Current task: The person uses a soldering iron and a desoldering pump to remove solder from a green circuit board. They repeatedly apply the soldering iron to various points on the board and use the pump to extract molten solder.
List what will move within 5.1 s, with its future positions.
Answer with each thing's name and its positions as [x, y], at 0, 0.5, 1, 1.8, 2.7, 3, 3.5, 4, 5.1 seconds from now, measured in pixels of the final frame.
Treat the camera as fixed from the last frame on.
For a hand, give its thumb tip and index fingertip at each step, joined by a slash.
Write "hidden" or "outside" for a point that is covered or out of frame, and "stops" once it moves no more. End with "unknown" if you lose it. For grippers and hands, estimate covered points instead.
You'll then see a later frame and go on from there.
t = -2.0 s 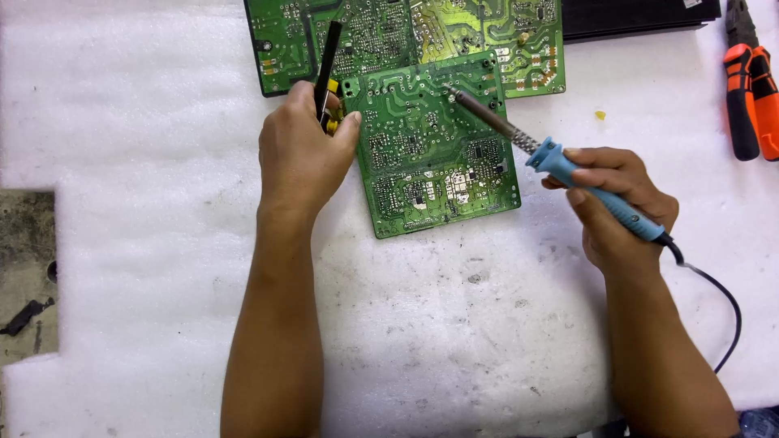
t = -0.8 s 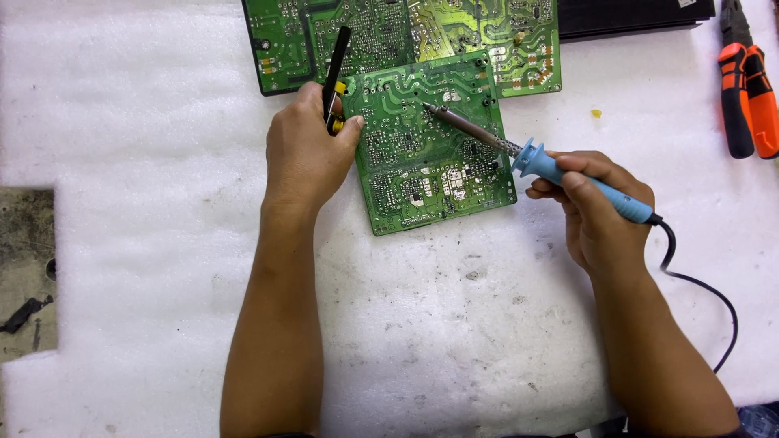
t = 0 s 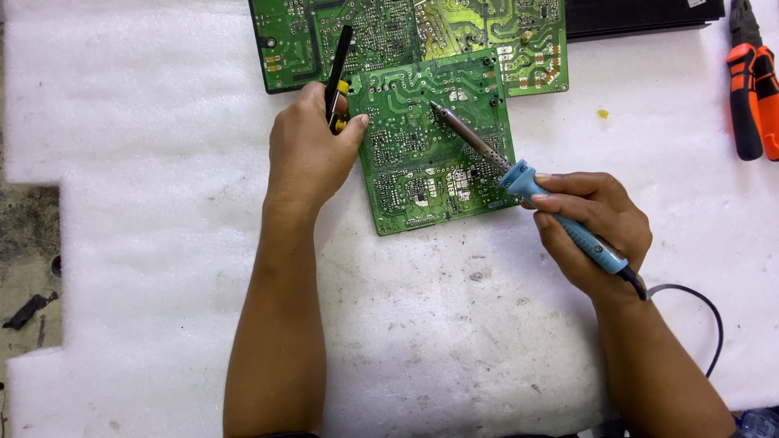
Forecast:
blue soldering iron: [523, 181] [538, 165] [538, 171] [539, 159] [522, 179] [532, 171] [571, 148] [559, 134] [553, 2]
black and yellow desoldering pump: [333, 106] [334, 106] [330, 106] [331, 108] [333, 109] [331, 110] [323, 108] [293, 87] [285, 113]
left hand: [364, 118]/[344, 116] [368, 121]/[345, 117] [365, 120]/[343, 114] [367, 129]/[347, 110] [368, 129]/[348, 108] [370, 129]/[348, 108] [359, 112]/[348, 110] [329, 75]/[300, 66] [311, 92]/[294, 81]
right hand: [539, 213]/[540, 200] [567, 183]/[562, 171] [559, 194]/[558, 181] [572, 174]/[566, 163] [539, 201]/[536, 188] [562, 191]/[557, 177] [610, 162]/[610, 146] [585, 144]/[596, 128] outside/[584, 1]

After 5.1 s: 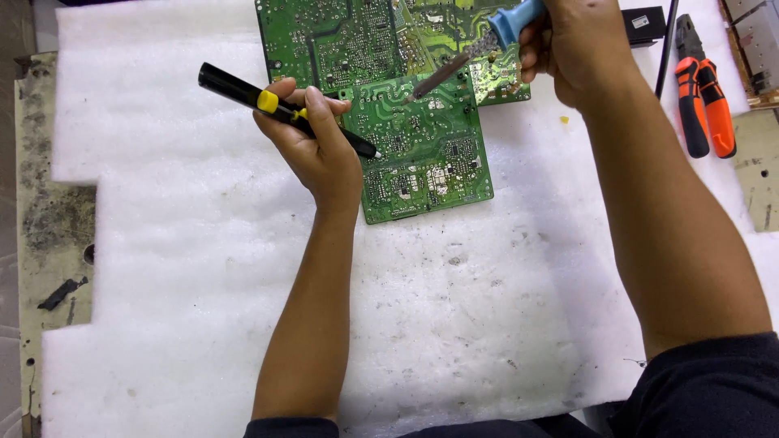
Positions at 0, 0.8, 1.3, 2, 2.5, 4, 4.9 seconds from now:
blue soldering iron: [509, 26] [505, 83] [499, 91] [507, 93] [508, 91] [529, 84] [529, 99]
black and yellow desoldering pump: [290, 113] [287, 94] [294, 87] [265, 104] [270, 102] [301, 91] [300, 90]
left hand: [310, 97]/[297, 88] [315, 76]/[289, 58] [324, 76]/[305, 55] [264, 78]/[258, 71] [273, 76]/[263, 67] [333, 79]/[295, 47] [335, 79]/[298, 47]
right hand: outside/[532, 24] [545, 57]/[519, 73] [537, 58]/[511, 78] [545, 58]/[520, 80] [546, 57]/[521, 80] [567, 59]/[545, 73] [560, 97]/[549, 83]

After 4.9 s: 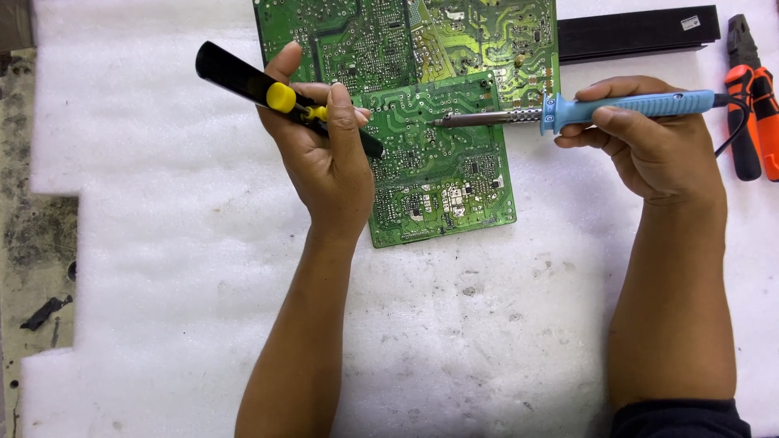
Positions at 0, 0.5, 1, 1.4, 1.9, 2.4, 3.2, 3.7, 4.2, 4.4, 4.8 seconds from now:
blue soldering iron: [560, 113] [554, 113] [526, 107] [516, 110] [525, 107] [534, 108] [543, 106] [550, 94] [520, 105] [518, 107] [513, 106]
black and yellow desoldering pump: [298, 107] [295, 107] [280, 105] [292, 96] [303, 87] [320, 92] [330, 93] stops
left hand: [338, 94]/[296, 57] [333, 95]/[293, 57] [318, 90]/[279, 55] [334, 86]/[298, 48] [348, 90]/[306, 42] [364, 100]/[332, 52] [375, 102]/[345, 50] [374, 103]/[349, 54] stops
right hand: [597, 112]/[584, 95] [589, 117]/[578, 95] [567, 90]/[549, 88] [556, 90]/[535, 92] [570, 85]/[548, 90] [583, 77]/[557, 91] [594, 73]/[567, 94] [600, 66]/[569, 79] [566, 80]/[536, 90] [563, 81]/[535, 90] [557, 84]/[531, 89]

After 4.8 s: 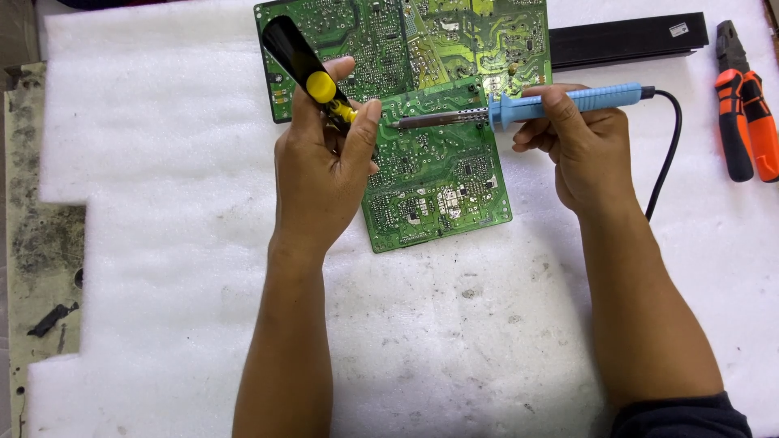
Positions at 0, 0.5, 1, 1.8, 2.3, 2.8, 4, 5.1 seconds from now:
blue soldering iron: [506, 111] [506, 101] [488, 107] [476, 113] [474, 123] [498, 124] [514, 106] [563, 104]
black and yellow desoldering pump: [330, 100] [237, 89] [249, 90] [255, 90] [244, 90] [235, 89] [315, 97] [276, 93]
left hand: [372, 110]/[348, 64] [282, 86]/[263, 59] [288, 84]/[271, 61] [291, 82]/[272, 59] [281, 81]/[261, 57] [278, 79]/[261, 53] [357, 97]/[338, 64] [314, 86]/[303, 69]
right hand: [548, 89]/[524, 95] [551, 86]/[527, 87] [526, 97]/[510, 94] [511, 107]/[499, 99] [501, 131]/[504, 111] [526, 132]/[529, 109] [542, 117]/[547, 94] [597, 103]/[602, 86]

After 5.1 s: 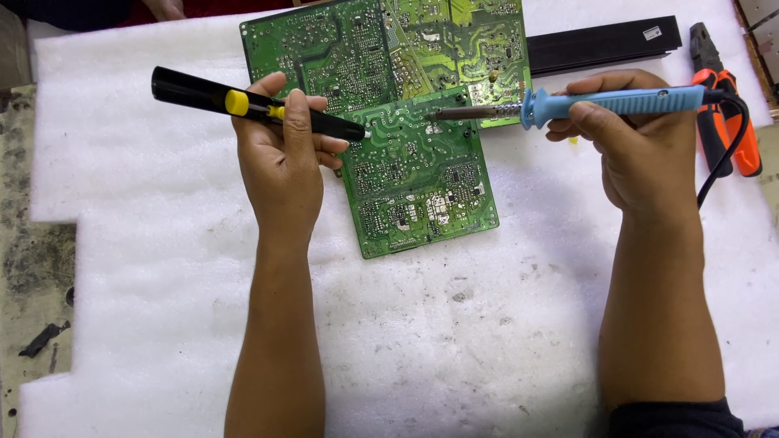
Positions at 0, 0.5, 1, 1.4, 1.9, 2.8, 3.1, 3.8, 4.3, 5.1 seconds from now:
blue soldering iron: [540, 108] [567, 104] [558, 116] [557, 115] [535, 111] [522, 114] [519, 121] [503, 124] [481, 129] [474, 129]
black and yellow desoldering pump: [258, 107] [274, 107] [284, 108] [283, 110] [298, 111] [299, 109] [293, 111] [219, 117] [218, 111] [237, 109]
left hand: [295, 99]/[284, 83] [314, 103]/[296, 80] [326, 105]/[304, 77] [324, 107]/[310, 80] [335, 107]/[321, 84] [336, 108]/[319, 80] [327, 110]/[316, 85] [251, 107]/[246, 89] [249, 102]/[247, 91] [267, 103]/[263, 89]
right hand: [572, 107]/[576, 90] [598, 99]/[602, 85] [591, 108]/[594, 92] [596, 92]/[595, 93] [574, 90]/[570, 93] [559, 98]/[553, 96] [556, 102]/[552, 100] [540, 105]/[536, 104] [515, 110]/[513, 110] [510, 112]/[506, 109]

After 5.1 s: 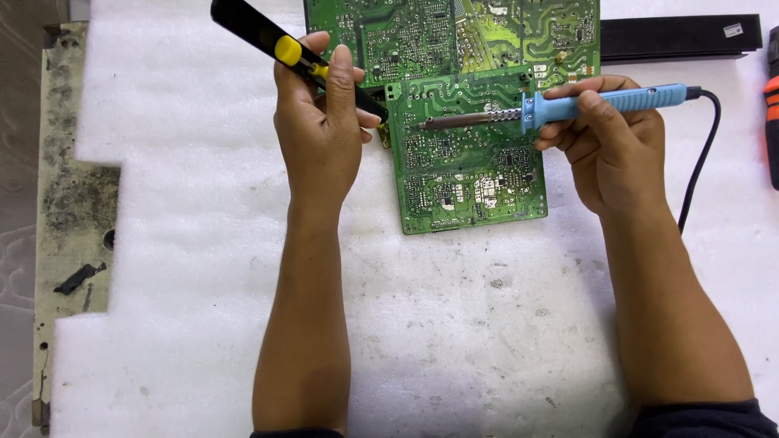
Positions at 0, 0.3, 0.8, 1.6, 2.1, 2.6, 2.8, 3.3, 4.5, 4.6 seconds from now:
blue soldering iron: [539, 111] [552, 106] [519, 115] [618, 106] [608, 108] [605, 95] [589, 99] [619, 107] [619, 98] [619, 98]
black and yellow desoldering pump: [304, 61] [308, 61] [297, 62] [331, 67] [376, 82] [365, 80] [362, 78] [382, 81] [398, 87] [398, 88]
left hand: [339, 57]/[330, 43] [343, 57]/[334, 43] [332, 54]/[320, 41] [374, 65]/[354, 36] [415, 83]/[397, 57] [404, 78]/[386, 51] [400, 78]/[380, 48] [422, 84]/[398, 47] [437, 92]/[415, 47] [438, 92]/[414, 49]
right hand: [584, 96]/[578, 93] [600, 89]/[592, 88] [565, 101]/[557, 98] [670, 87]/[665, 64] [660, 85]/[654, 68] [655, 80]/[653, 64] [637, 84]/[633, 69] [672, 82]/[666, 65] stops

